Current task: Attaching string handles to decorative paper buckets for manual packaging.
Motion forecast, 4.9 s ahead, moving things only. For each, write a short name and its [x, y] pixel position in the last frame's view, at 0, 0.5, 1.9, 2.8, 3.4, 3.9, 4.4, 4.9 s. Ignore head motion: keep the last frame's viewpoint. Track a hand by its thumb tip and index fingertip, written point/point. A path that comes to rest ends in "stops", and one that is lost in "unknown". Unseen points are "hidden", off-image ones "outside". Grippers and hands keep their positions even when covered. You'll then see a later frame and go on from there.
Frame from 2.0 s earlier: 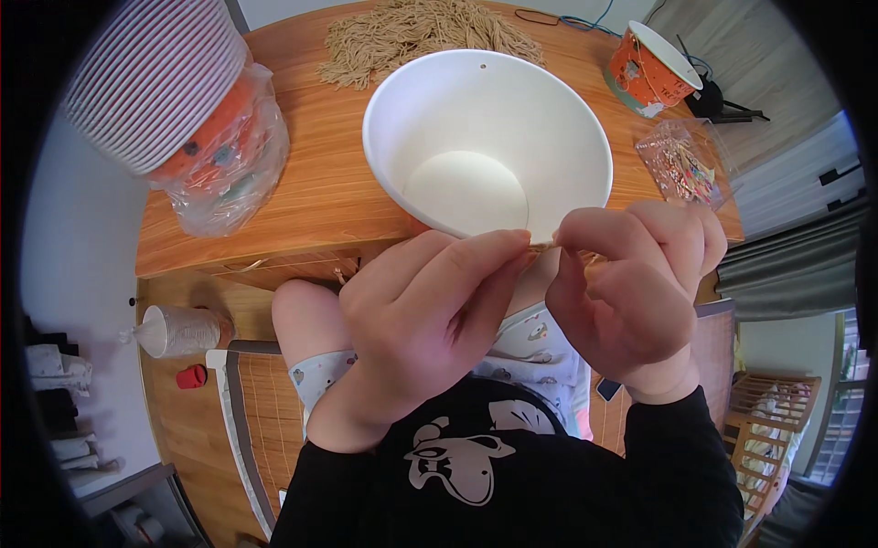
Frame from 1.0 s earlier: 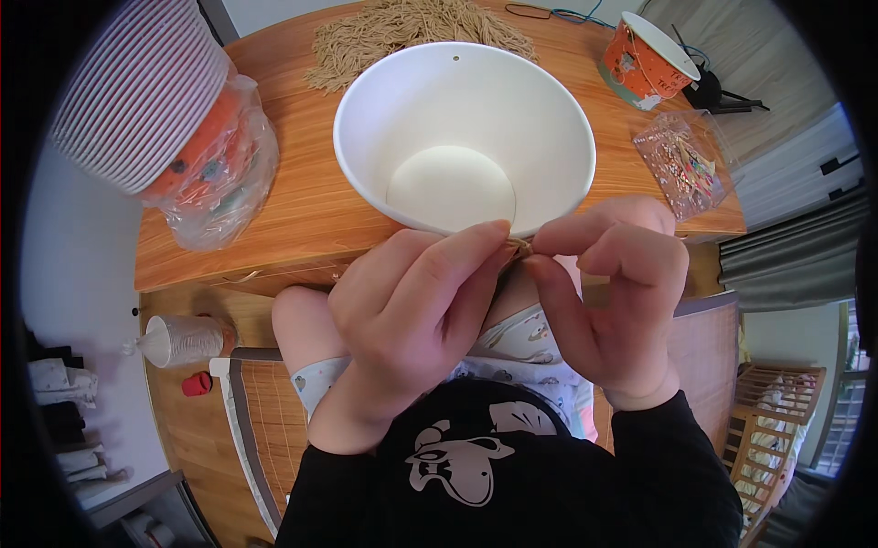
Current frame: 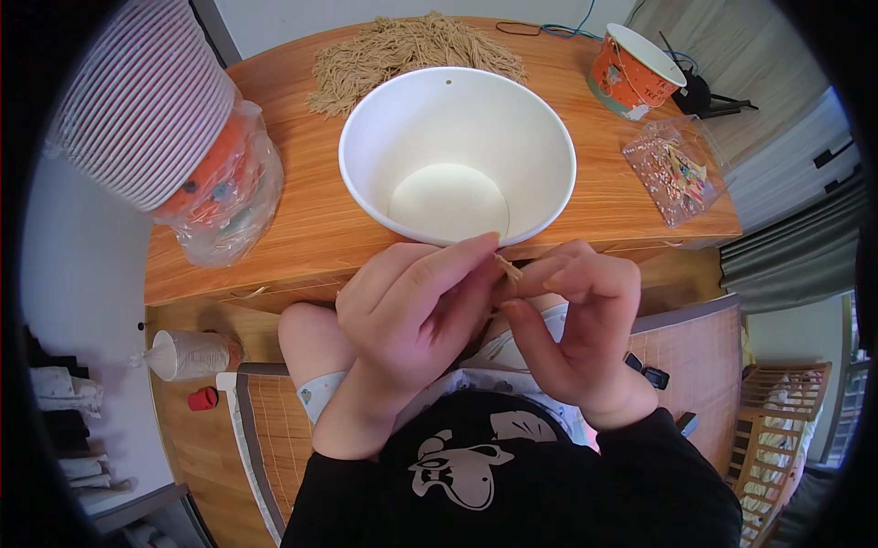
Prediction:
orange paper bucket with white inside: [457, 160] [452, 162] [499, 186] [474, 184] [447, 193] [438, 190] [439, 190] [403, 205]
tan twine string: [508, 270] [508, 307] [537, 203] [555, 259] [522, 211] [510, 197] [513, 212] [481, 216]
left hand: [484, 266]/[487, 233] [474, 266]/[485, 242] [509, 363]/[554, 356] [344, 289]/[386, 314] [405, 357]/[429, 390] [377, 352]/[413, 388] [434, 352]/[435, 338] [402, 292]/[384, 280]
right hand: [496, 312]/[535, 277] [522, 349]/[597, 315] [553, 292]/[515, 267] [552, 357]/[517, 343] [451, 362]/[429, 344] [429, 356]/[421, 343] [445, 364]/[439, 375] [454, 297]/[429, 276]

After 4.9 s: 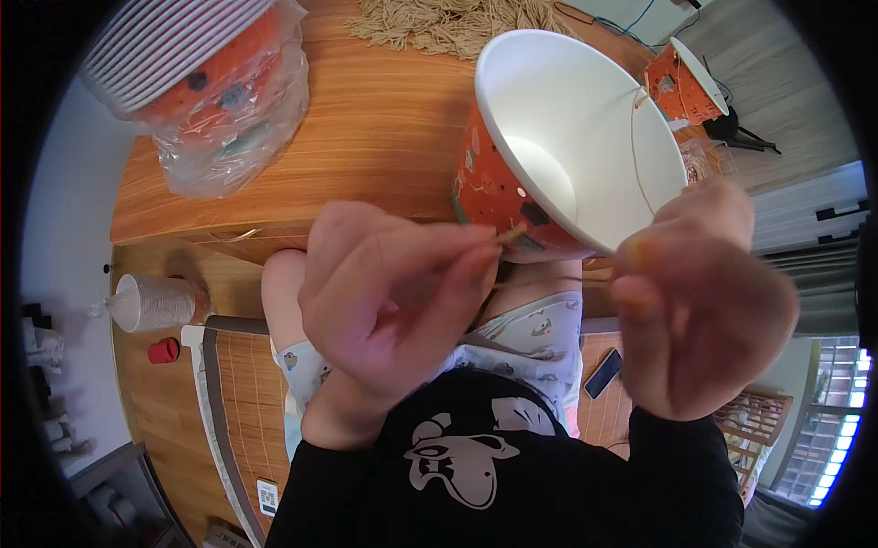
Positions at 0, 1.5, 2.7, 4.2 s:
orange paper bucket with white inside: [565, 151] [552, 142] [591, 145] [591, 129]
tan twine string: [642, 192] [640, 186] [653, 167] [647, 161]
left hand: [486, 256]/[482, 238] [496, 213]/[487, 198] [568, 246]/[573, 232] [545, 236]/[560, 215]
right hand: [595, 274]/[603, 246] [578, 189]/[540, 139] [566, 271]/[593, 252] [579, 259]/[606, 222]

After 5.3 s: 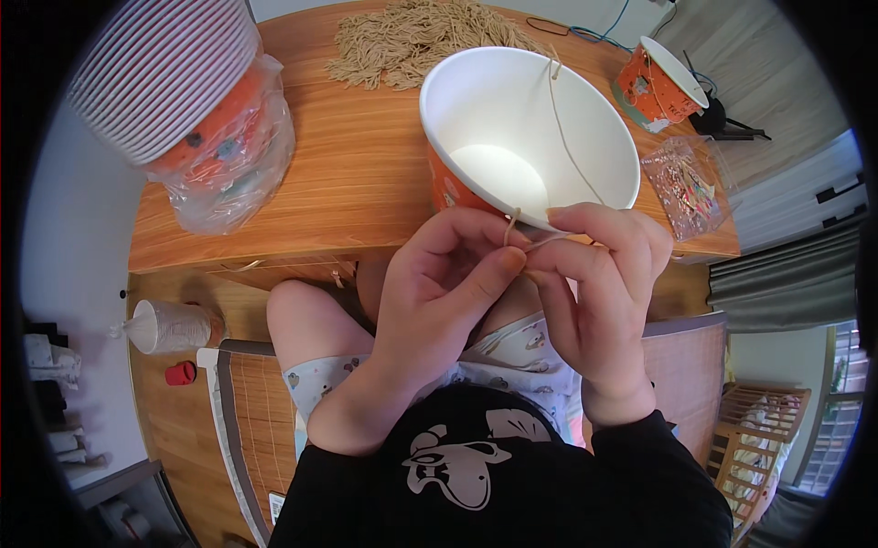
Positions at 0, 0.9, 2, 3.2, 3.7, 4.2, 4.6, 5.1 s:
tan twine string: [575, 164] [555, 151] [555, 168] [557, 173] [558, 183] [555, 172] [551, 166] [550, 166]
left hand: [509, 264]/[510, 235] [492, 249]/[482, 241] [483, 258]/[474, 238] [479, 264]/[477, 252] [493, 276]/[486, 254] [491, 271]/[488, 257] [497, 267]/[488, 254] [489, 265]/[484, 256]
right hand: [535, 271]/[536, 258] [532, 242]/[529, 229] [533, 244]/[576, 259] [519, 253]/[558, 279] [521, 267]/[543, 308] [541, 255]/[582, 225] [538, 254]/[594, 231] [541, 249]/[594, 236]

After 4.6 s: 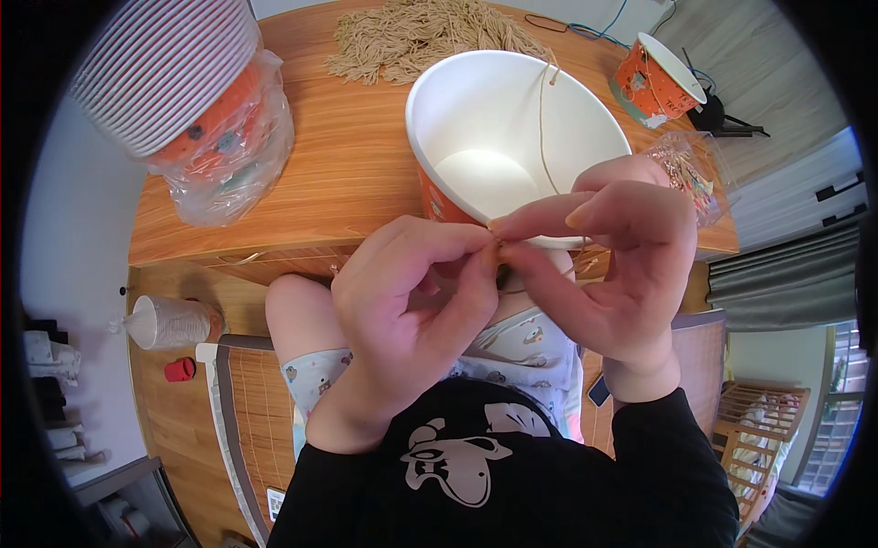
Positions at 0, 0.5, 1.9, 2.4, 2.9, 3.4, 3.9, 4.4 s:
orange paper bucket with white inside: [514, 148] [508, 146] [557, 108] [641, 91] [657, 98] [604, 104] [651, 106] [733, 44]
tan twine string: [543, 153] [538, 154] [557, 129] [640, 110] [711, 234] [624, 233] [642, 236] [702, 40]
left hand: [491, 254]/[482, 241] [483, 253]/[478, 243] [497, 235]/[508, 213] [515, 250]/[529, 223] [509, 233]/[529, 223] [490, 251]/[504, 233] [346, 326]/[341, 315] [307, 321]/[291, 307]
right hand: [532, 242]/[586, 215] [535, 236]/[586, 220] [547, 262]/[647, 194] [543, 254]/[616, 216] [603, 270]/[648, 233] [581, 194]/[581, 151] [575, 232]/[595, 185] [717, 64]/[732, 69]

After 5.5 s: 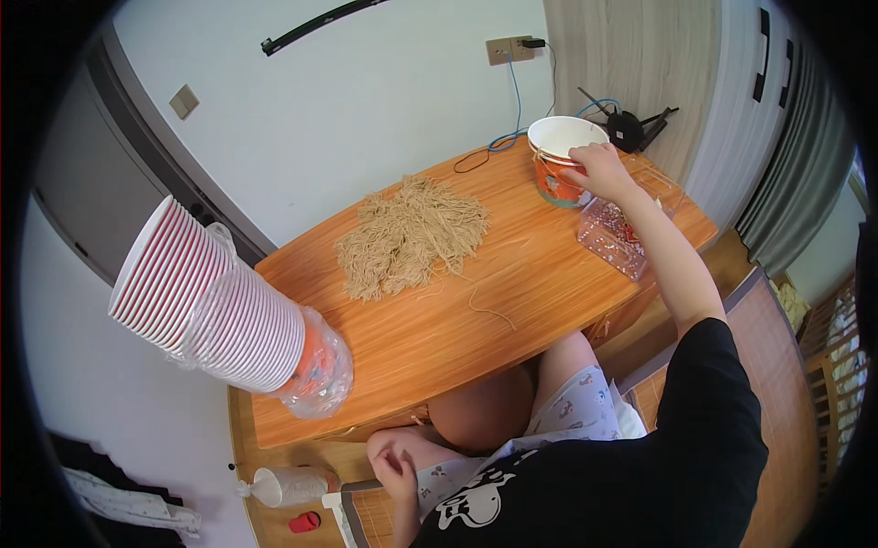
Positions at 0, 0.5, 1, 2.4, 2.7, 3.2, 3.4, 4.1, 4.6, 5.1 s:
orange paper bucket with white inside: [143, 256] [143, 256] [154, 240] [436, 311] [470, 333] stops
tan twine string: [475, 304] [475, 304] [475, 298] [587, 414] [561, 423] [507, 438] [504, 438] [494, 438] [503, 439] [504, 445]
left hand: [403, 456]/[388, 451] [130, 365]/[96, 354] [138, 262]/[148, 270] [448, 385]/[449, 378] [482, 394]/[476, 389] [517, 482]/[496, 450] [528, 475]/[525, 430] [504, 440]/[515, 436] [506, 442]/[512, 441] [512, 447]/[517, 445]
right hand: [567, 173]/[573, 162] [572, 162]/[580, 161] [511, 336]/[503, 302] [704, 448]/[719, 423] [659, 448]/[659, 418] [539, 462]/[534, 443] [519, 452]/[505, 444] [516, 439]/[501, 432] [516, 439]/[503, 428] [518, 449]/[508, 435]

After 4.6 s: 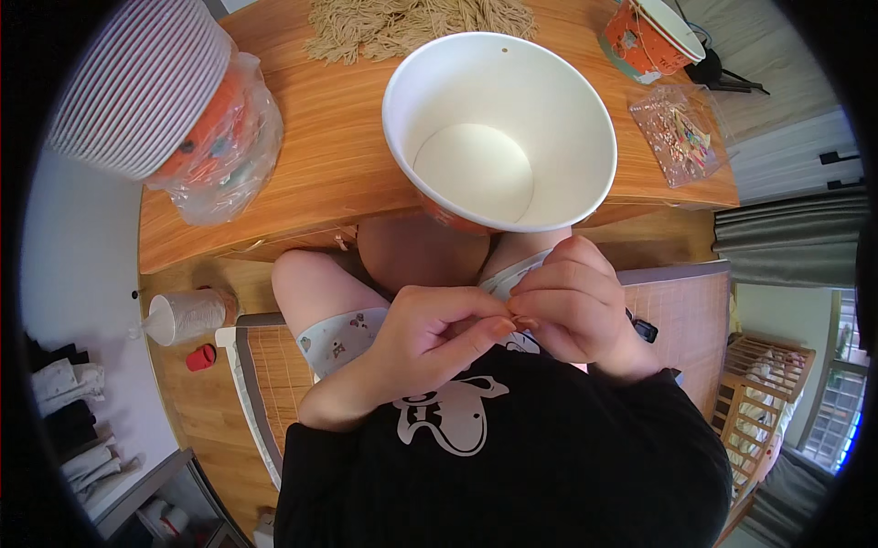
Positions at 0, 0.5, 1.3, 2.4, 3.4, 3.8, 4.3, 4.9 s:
orange paper bucket with white inside: [497, 137] [497, 137] [497, 137] [465, 136] [499, 130] [496, 131] [498, 118] [490, 112]
tan twine string: [523, 323] [509, 331] [519, 306] [504, 221] [514, 231] [518, 238] [508, 232] [466, 190]
left hand: [507, 323]/[511, 324] [501, 330]/[504, 327] [500, 309]/[495, 303] [500, 240]/[484, 248] [502, 255]/[515, 236] [516, 263]/[529, 244] [516, 257]/[520, 237] [458, 222]/[458, 207]
right hand: [515, 320]/[512, 301] [506, 334]/[504, 311] [523, 349]/[539, 312] [544, 195]/[525, 187] [512, 282]/[516, 261] [489, 285]/[522, 261] [532, 289]/[563, 268] [456, 264]/[467, 218]

